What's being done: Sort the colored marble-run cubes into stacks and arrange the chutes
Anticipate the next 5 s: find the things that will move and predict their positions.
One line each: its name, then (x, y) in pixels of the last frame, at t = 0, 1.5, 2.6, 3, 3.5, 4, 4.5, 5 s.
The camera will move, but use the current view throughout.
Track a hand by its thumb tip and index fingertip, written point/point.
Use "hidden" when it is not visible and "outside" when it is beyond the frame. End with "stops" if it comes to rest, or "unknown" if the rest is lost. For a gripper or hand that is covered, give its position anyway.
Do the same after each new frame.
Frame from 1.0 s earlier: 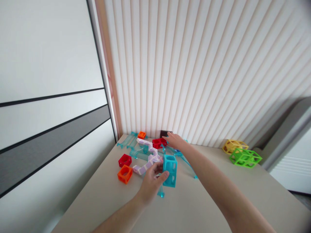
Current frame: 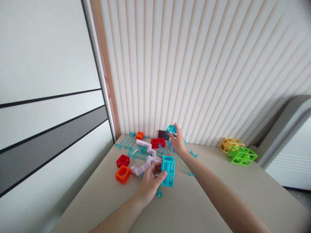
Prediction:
teal two-cube stack: (168, 172) (172, 182) (173, 181) (172, 180) (174, 188) (173, 188) (173, 188) (175, 185)
teal cube: (171, 131) (179, 161) (179, 160) (176, 159) (171, 164) (170, 163) (170, 163) (172, 161)
left hand: (167, 171)/(166, 166) (171, 177)/(171, 174) (171, 177)/(171, 173) (171, 176)/(171, 172) (169, 171)/(170, 167) (167, 170)/(169, 167) (168, 169)/(170, 167) (165, 169)/(167, 167)
right hand: (170, 132)/(174, 123) (184, 169)/(179, 156) (183, 169)/(176, 158) (182, 169)/(173, 162) (178, 172)/(170, 167) (176, 175)/(170, 167) (176, 175)/(170, 168) (179, 171)/(169, 169)

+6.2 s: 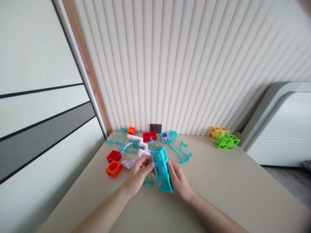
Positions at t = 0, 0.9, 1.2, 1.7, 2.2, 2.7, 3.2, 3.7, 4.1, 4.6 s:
teal two-cube stack: (164, 178) (163, 174) (162, 165) (162, 162) (162, 167) (199, 132) (204, 134) stops
teal cube: (159, 155) (160, 159) (161, 161) (164, 170) (160, 161) (204, 124) (207, 127) stops
left hand: (154, 163)/(155, 163) (155, 167)/(156, 164) (153, 167)/(155, 167) (154, 172)/(157, 173) (152, 167)/(153, 166) (149, 161)/(150, 160) (152, 163)/(153, 163) (153, 165)/(153, 165) (152, 164)/(153, 164) (154, 172)/(159, 164)
right hand: (168, 161)/(160, 166) (169, 164)/(160, 160) (169, 166)/(165, 156) (165, 174)/(167, 158) (162, 176)/(165, 157) (196, 133)/(204, 130) (200, 134)/(207, 133) (199, 134)/(203, 133) (198, 134)/(208, 132) (200, 145)/(201, 140)

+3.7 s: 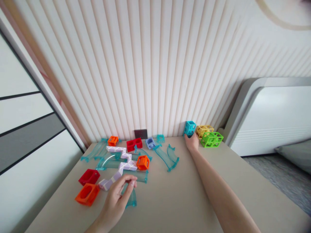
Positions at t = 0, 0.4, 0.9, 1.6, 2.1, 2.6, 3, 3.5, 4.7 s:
orange cube: (87, 194) (87, 194) (87, 194) (87, 194) (87, 194) (87, 194) (87, 194) (92, 194) (94, 197)
left hand: (133, 182)/(135, 182) (132, 181)/(134, 181) (135, 190)/(141, 179) (138, 197)/(144, 188) (139, 199)/(145, 192) (121, 187)/(128, 181) (89, 200)/(91, 182) (91, 198)/(93, 182) (94, 196)/(98, 191)
right hand: (185, 134)/(189, 133) (185, 135)/(194, 132) (186, 147)/(187, 142) (165, 164)/(164, 159) (165, 164)/(163, 160) (165, 166)/(161, 162) (149, 169)/(144, 159) (147, 164)/(143, 154) (152, 166)/(145, 155)

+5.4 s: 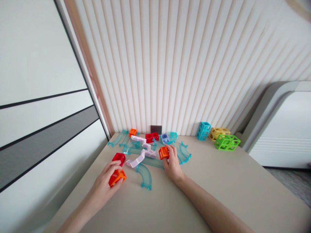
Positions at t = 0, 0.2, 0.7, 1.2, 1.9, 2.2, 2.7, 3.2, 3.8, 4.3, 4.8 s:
orange cube: (117, 178) (132, 168) (154, 158) (155, 159) (159, 158) (156, 163) (157, 168) (156, 169) (157, 173) (155, 175) (155, 177)
orange cube: (164, 153) (167, 155) (173, 159) (167, 168) (169, 166) (168, 169) (169, 172) (168, 172) (169, 177) (168, 180) (168, 183)
left hand: (120, 178)/(121, 172) (134, 169)/(133, 157) (156, 163)/(153, 153) (153, 163)/(154, 153) (158, 166)/(156, 156) (160, 172)/(160, 165) (161, 177)/(162, 175) (162, 180)/(163, 173) (163, 186)/(164, 183) (163, 192)/(163, 168) (164, 195)/(162, 167)
right hand: (166, 157)/(164, 145) (169, 158)/(167, 146) (171, 157)/(173, 149) (164, 168)/(163, 158) (168, 167)/(164, 156) (163, 169)/(162, 161) (162, 174)/(161, 165) (161, 175)/(160, 166) (160, 180)/(158, 170) (157, 185)/(155, 171) (156, 188)/(155, 172)

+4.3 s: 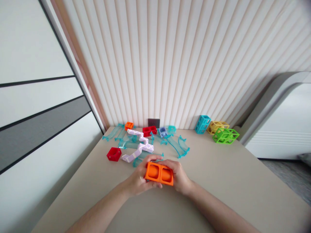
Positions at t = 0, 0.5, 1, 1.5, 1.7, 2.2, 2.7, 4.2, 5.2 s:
orange cube: (154, 172) (154, 175) (157, 171) (158, 166) (157, 167) (156, 168) (156, 169) (162, 160) (165, 165)
orange cube: (167, 176) (167, 180) (170, 179) (171, 174) (170, 174) (169, 175) (169, 175) (172, 169) (175, 174)
orange cube: (129, 126) (129, 126) (129, 126) (129, 126) (130, 125) (130, 125) (127, 119) (151, 151) (152, 159)
left hand: (162, 188)/(162, 163) (162, 191)/(161, 163) (156, 186)/(159, 175) (123, 127)/(129, 123) (126, 130)/(133, 124) (126, 129)/(129, 126) (126, 122)/(125, 118) (155, 154)/(155, 149) (159, 168)/(159, 159)
right hand: (155, 181)/(153, 167) (154, 185)/(153, 168) (158, 176)/(158, 166) (160, 172)/(159, 163) (160, 173)/(158, 163) (159, 175)/(156, 163) (158, 175)/(156, 164) (166, 162)/(164, 154) (171, 172)/(164, 171)

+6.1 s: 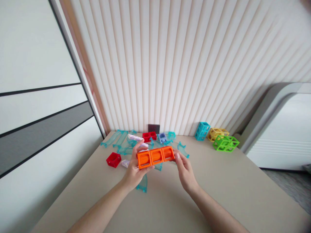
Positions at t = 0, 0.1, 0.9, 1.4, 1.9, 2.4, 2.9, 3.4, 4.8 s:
orange cube: (156, 156) (159, 158) (160, 164) stops
orange cube: (168, 153) (169, 155) (173, 164) (173, 166) stops
orange cube: (144, 159) (146, 161) (147, 164) (146, 165) (146, 165) (147, 165) (146, 166) (147, 167) (146, 164)
left hand: (153, 164)/(149, 150) (155, 167)/(150, 148) (157, 173)/(154, 152) (157, 173)/(154, 161) (157, 175)/(152, 159) (158, 174)/(153, 158) (156, 174)/(151, 158) (156, 175)/(152, 159) (153, 164)/(154, 157)
right hand: (175, 154)/(168, 155) (170, 157)/(165, 155) (162, 173)/(161, 167) (163, 174)/(162, 172) (163, 175)/(163, 172) (168, 174)/(164, 170) (167, 171)/(164, 167) (167, 169)/(163, 162) (164, 175)/(161, 170)

